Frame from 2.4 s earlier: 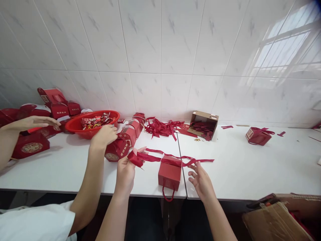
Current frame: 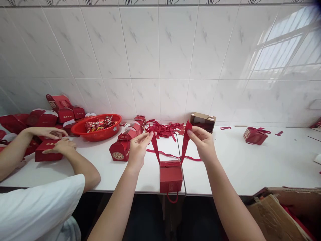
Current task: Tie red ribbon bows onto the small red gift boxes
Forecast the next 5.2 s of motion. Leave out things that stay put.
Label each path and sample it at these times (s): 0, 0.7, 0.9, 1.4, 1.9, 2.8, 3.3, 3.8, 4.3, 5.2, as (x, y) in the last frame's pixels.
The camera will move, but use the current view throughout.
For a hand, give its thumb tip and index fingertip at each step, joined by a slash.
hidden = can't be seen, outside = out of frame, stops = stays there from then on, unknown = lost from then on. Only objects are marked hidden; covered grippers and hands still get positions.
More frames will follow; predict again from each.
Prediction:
red gift box with cord handle: (171, 177) (171, 177) (171, 177) (171, 177) (171, 177) (171, 177) (171, 177) (168, 165) (169, 165) (169, 174)
red satin ribbon: (171, 163) (170, 164) (170, 164) (169, 148) (166, 148) (170, 170) (170, 167) (170, 169) (171, 169) (169, 172)
left hand: (154, 133)/(154, 132) (153, 134)/(156, 134) (156, 136)/(158, 135) (169, 149)/(168, 137) (162, 143)/(164, 138) (137, 179)/(140, 179) (159, 169)/(160, 163) (166, 172)/(167, 165) (162, 170)/(157, 166) (165, 174)/(171, 168)
right hand: (188, 131)/(186, 130) (188, 134)/(185, 132) (185, 134)/(182, 133) (173, 145)/(168, 147) (176, 149)/(167, 148) (211, 173)/(211, 179) (187, 166)/(184, 160) (176, 168)/(173, 163) (181, 167)/(183, 164) (168, 173)/(168, 177)

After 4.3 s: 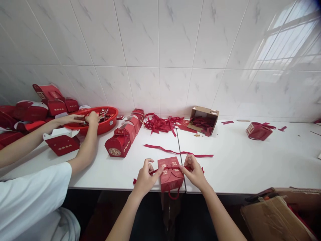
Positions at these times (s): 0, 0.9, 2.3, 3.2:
red gift box with cord handle: (171, 174) (171, 183) (170, 180) (191, 180)
red satin ribbon: (171, 168) (169, 172) (170, 172) (190, 172)
left hand: (161, 169)/(156, 164) (164, 174)/(171, 167) (164, 169)/(161, 174) (160, 172)/(157, 161)
right hand: (181, 166)/(183, 163) (168, 174)/(168, 177) (182, 172)/(183, 173) (199, 188)/(201, 162)

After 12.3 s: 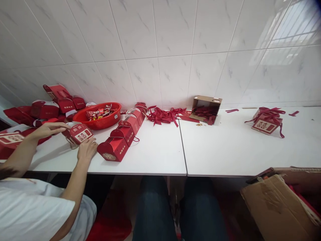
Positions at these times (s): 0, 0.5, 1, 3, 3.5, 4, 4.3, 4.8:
red satin ribbon: hidden hidden (192, 160) (173, 178) (171, 183) (172, 179) (177, 172) (177, 168)
small red gift box with slotted flaps: (112, 149) (112, 149) hidden (163, 154) (163, 154) (163, 154) (163, 154) (166, 156)

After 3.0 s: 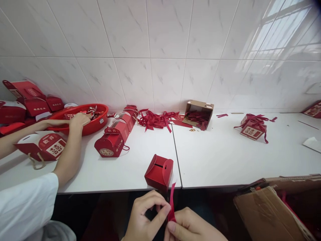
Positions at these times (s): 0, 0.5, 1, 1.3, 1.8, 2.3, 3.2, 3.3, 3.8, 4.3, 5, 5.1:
red satin ribbon: (172, 204) (168, 209) (170, 203) (175, 196) (175, 188) (175, 188) (211, 188) (184, 193) (165, 187) (167, 189) stops
small red gift box with slotted flaps: (159, 173) (159, 173) (159, 173) (159, 173) (162, 173) (161, 173) (163, 174) (164, 174) (161, 177) (160, 179) (160, 180) (163, 181)
left hand: (167, 204)/(168, 213) (171, 212)/(171, 214) (172, 204)/(168, 205) (170, 202)/(166, 202) (159, 165)/(164, 161) (162, 169)/(166, 167) (163, 166)/(156, 152) (163, 166)/(156, 153) (153, 169)/(153, 159) (153, 172)/(153, 160) (151, 169)/(153, 163) (149, 165)/(153, 165)
right hand: (167, 225)/outside (165, 233)/outside (170, 203)/(169, 198) (177, 186)/(176, 195) (171, 168)/(176, 177) (168, 167)/(171, 175) (250, 186)/(241, 189) (207, 167)/(201, 170) (160, 165)/(161, 171) (157, 169)/(157, 174) stops

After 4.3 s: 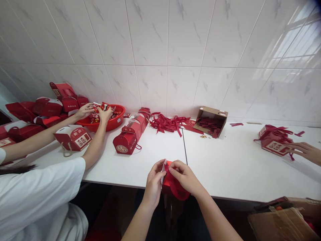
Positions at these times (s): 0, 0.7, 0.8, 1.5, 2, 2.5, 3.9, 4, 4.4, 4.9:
red satin ribbon: (178, 189) (178, 190) (179, 188) (169, 171) (175, 173) (175, 171) stops
left hand: (165, 170)/(166, 160) (164, 168)/(165, 162) (162, 164)/(165, 164) (140, 167)/(140, 167) (161, 165)/(155, 177) (162, 166)/(154, 175) (158, 181)/(160, 186) (161, 187)/(165, 188) (157, 178)/(158, 175) (140, 161)/(142, 160)
right hand: (169, 168)/(169, 173) (169, 168)/(170, 174) (168, 168)/(170, 175) (190, 173)/(187, 170) (188, 176)/(195, 180) (191, 171)/(194, 172) (194, 179)/(197, 188) (190, 185)/(191, 195) (200, 174)/(194, 179) (209, 169)/(206, 171)

